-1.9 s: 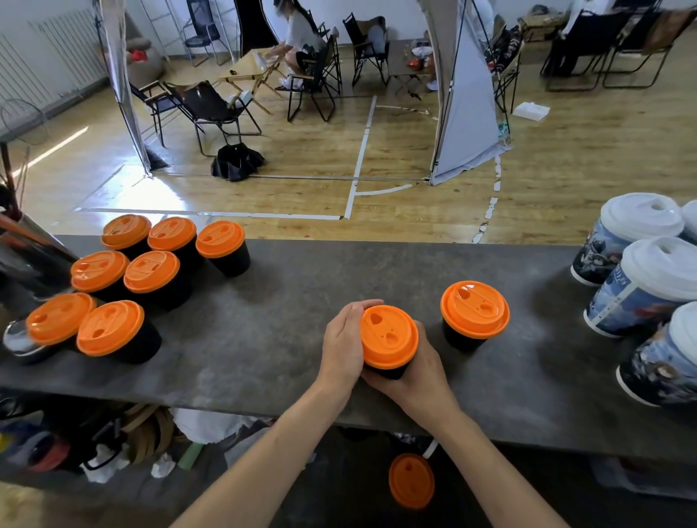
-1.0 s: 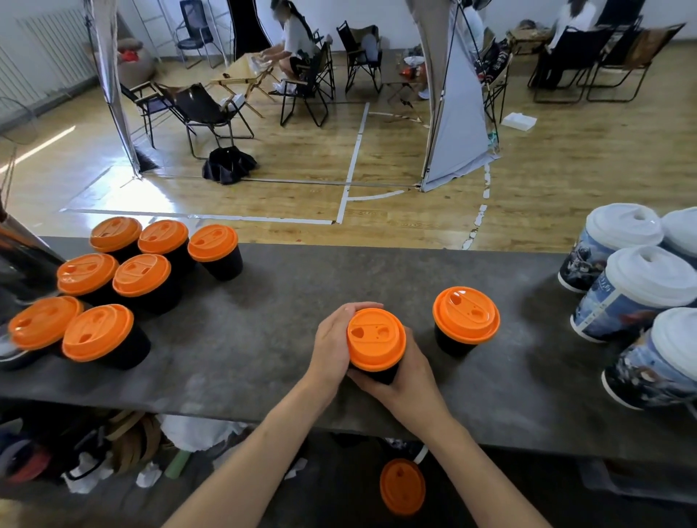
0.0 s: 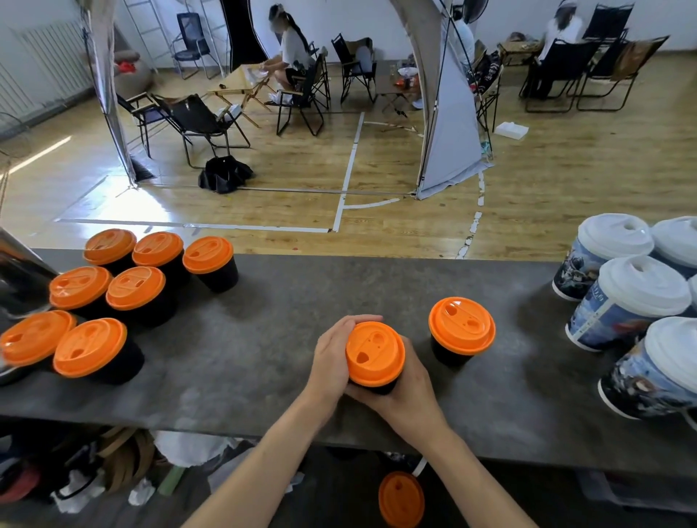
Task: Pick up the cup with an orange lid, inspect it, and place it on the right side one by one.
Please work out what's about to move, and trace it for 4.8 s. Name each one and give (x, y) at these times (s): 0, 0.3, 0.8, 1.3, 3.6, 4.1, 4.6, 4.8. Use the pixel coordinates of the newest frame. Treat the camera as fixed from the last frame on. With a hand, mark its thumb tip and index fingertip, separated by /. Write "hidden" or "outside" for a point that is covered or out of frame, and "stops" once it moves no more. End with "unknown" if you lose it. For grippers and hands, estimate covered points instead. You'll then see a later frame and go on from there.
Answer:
black cup with orange lid: (376, 358) (373, 357) (373, 358) (390, 210) hidden hidden hidden hidden
left hand: (349, 319)/(377, 322) (355, 313)/(382, 313) (349, 311)/(381, 319) (325, 136)/(383, 152) unknown
right hand: (340, 390)/(373, 333) (346, 384)/(370, 335) (347, 389)/(369, 336) (371, 228)/(355, 210) unknown

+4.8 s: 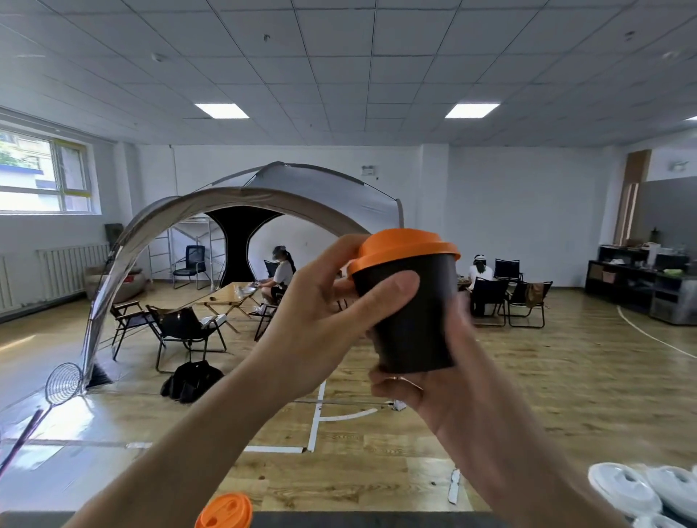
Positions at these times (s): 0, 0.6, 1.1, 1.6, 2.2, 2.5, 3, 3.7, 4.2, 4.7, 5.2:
black cup with orange lid: (407, 302) (410, 303) (408, 331) (340, 420) outside outside outside outside outside (550, 521) (555, 521)
left hand: (411, 281)/(401, 257) (414, 286)/(412, 264) (422, 327)/(406, 290) (371, 446)/(334, 396) outside outside outside/(360, 524) outside outside outside/(536, 501) outside/(504, 511)
right hand: (461, 286)/(377, 297) (470, 298)/(363, 324) (451, 336)/(367, 335) (386, 507)/(390, 484) outside outside outside outside outside outside outside

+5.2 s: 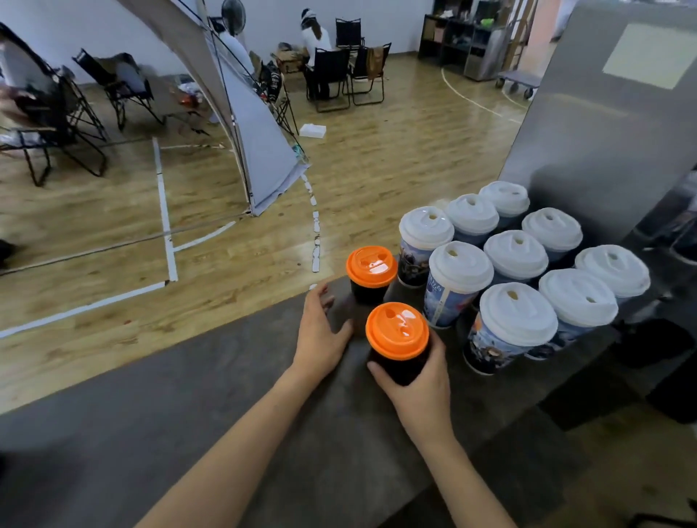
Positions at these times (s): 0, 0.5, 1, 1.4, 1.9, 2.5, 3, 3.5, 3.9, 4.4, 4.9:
black cup with orange lid: outside outside outside outside (83, 497) (243, 437) (276, 445) (270, 434) (281, 437) (282, 435) (287, 433)
black cup with orange lid: outside outside outside outside outside (79, 523) (72, 524) stops
left hand: (352, 327)/(324, 287) (205, 527)/(196, 496) outside outside outside outside (279, 465)/(251, 403) (251, 434)/(249, 385) (315, 446)/(264, 401) (231, 433)/(246, 399) (239, 433)/(263, 409)
right hand: (369, 369)/(418, 326) (243, 486)/(253, 466) outside/(52, 519) outside outside/(33, 523) (206, 518)/(241, 396) (241, 527)/(257, 425) (261, 491)/(265, 422) (269, 511)/(262, 422) (275, 493)/(275, 409) (276, 493)/(278, 408)

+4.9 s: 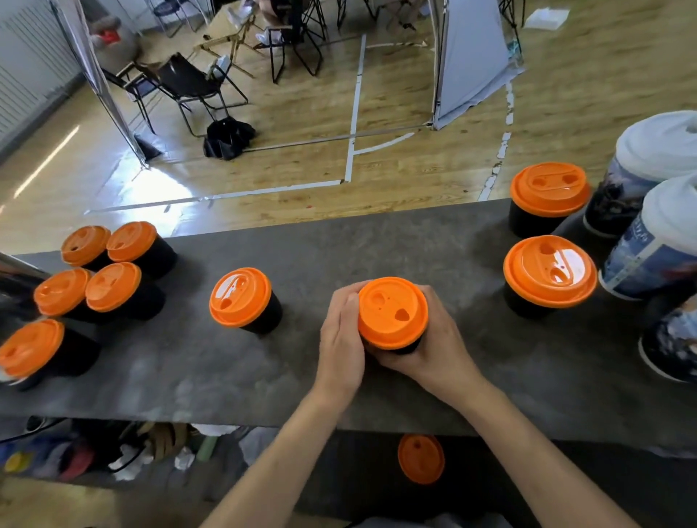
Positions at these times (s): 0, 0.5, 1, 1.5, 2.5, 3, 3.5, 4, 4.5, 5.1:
left hand: (353, 293)/(378, 285) (360, 277)/(391, 275) (362, 269)/(393, 272) (355, 277)/(386, 275) (346, 279)/(376, 274) (346, 284)/(373, 273) (343, 286)/(372, 277) (345, 284)/(375, 277) (352, 276)/(385, 273) (357, 272)/(392, 269)

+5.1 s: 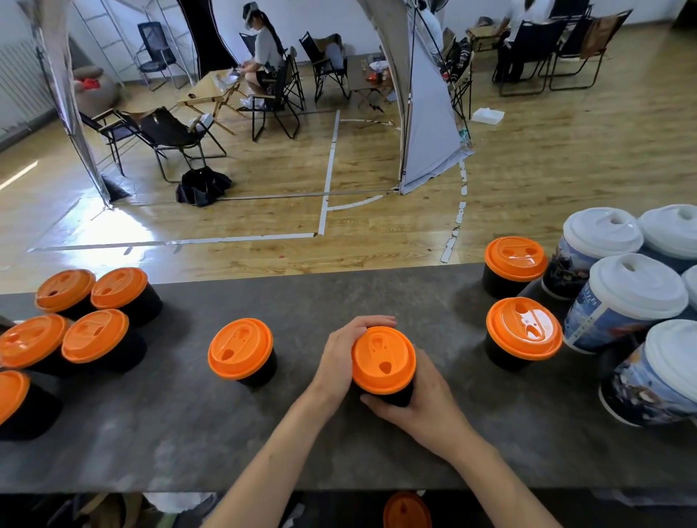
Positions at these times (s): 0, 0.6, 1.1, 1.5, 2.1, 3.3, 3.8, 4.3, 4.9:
black cup with orange lid: (384, 367) (382, 366) (383, 368) (385, 368) (384, 370) (406, 318) (406, 321) (415, 299) (375, 287)
left hand: (359, 325)/(390, 324) (355, 325)/(391, 324) (361, 329)/(392, 326) (359, 329)/(390, 324) (357, 330)/(392, 331) (417, 307)/(412, 233) (437, 286)/(425, 250) (393, 235)/(416, 212) (386, 225)/(398, 164)
right hand: (360, 403)/(381, 342) (362, 401)/(380, 345) (361, 403)/(380, 342) (363, 403)/(379, 343) (357, 410)/(377, 345) (482, 281)/(331, 324) unknown

